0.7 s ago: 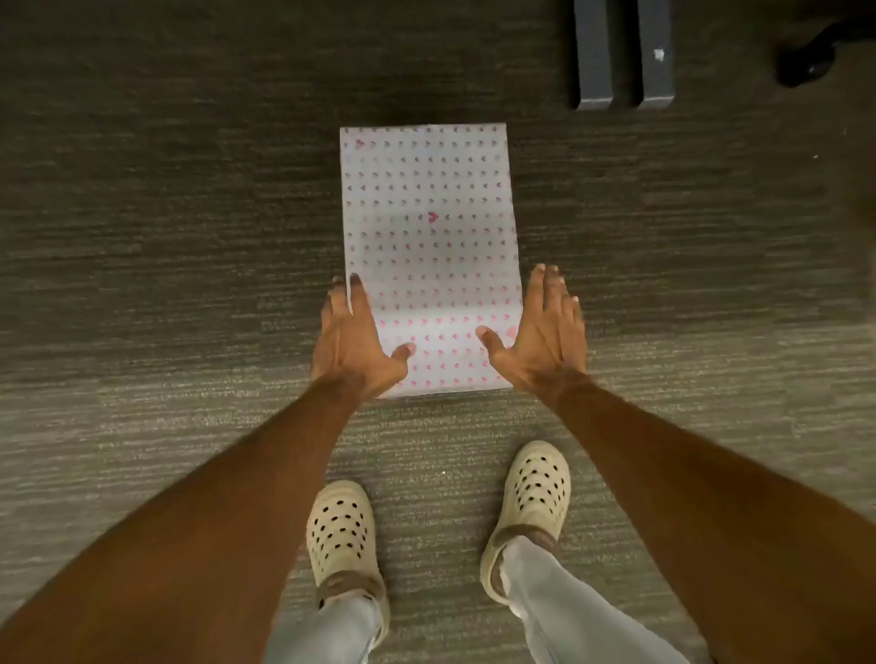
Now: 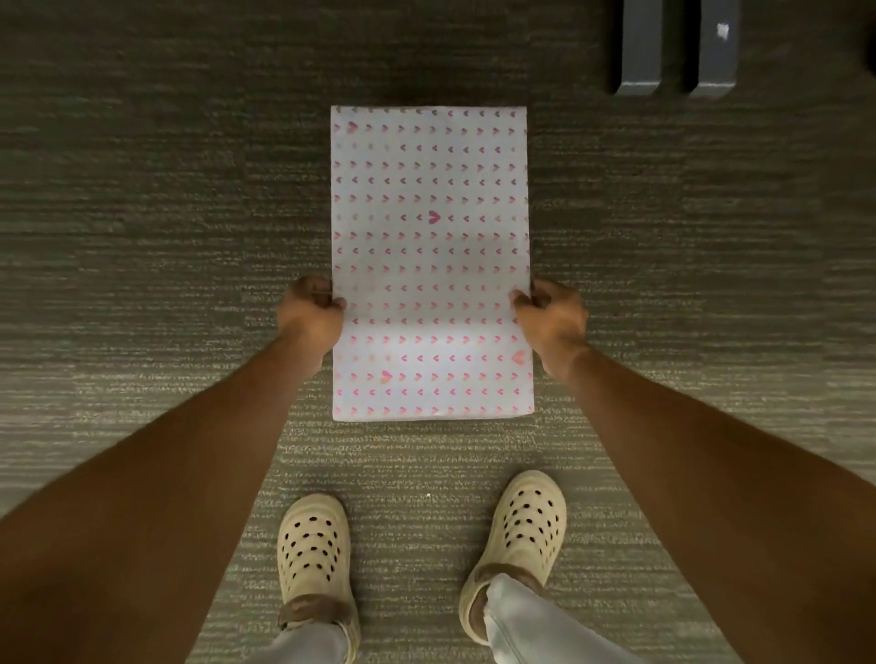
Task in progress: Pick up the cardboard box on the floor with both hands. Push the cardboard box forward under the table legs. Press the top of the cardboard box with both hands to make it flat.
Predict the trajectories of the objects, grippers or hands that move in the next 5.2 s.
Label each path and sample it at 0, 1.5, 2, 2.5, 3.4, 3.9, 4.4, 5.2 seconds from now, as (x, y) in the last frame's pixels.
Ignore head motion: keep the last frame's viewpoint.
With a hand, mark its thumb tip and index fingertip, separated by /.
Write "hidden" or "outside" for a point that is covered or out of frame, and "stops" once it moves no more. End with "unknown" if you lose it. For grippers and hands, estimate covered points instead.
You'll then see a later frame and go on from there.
white cardboard box with pink hearts: (433, 261) (501, 25) outside outside outside stops
left hand: (340, 301)/(335, 292) (404, 37)/(398, 29) outside outside outside outside outside outside
right hand: (513, 293)/(515, 292) (585, 32)/(586, 46) outside outside outside outside outside outside

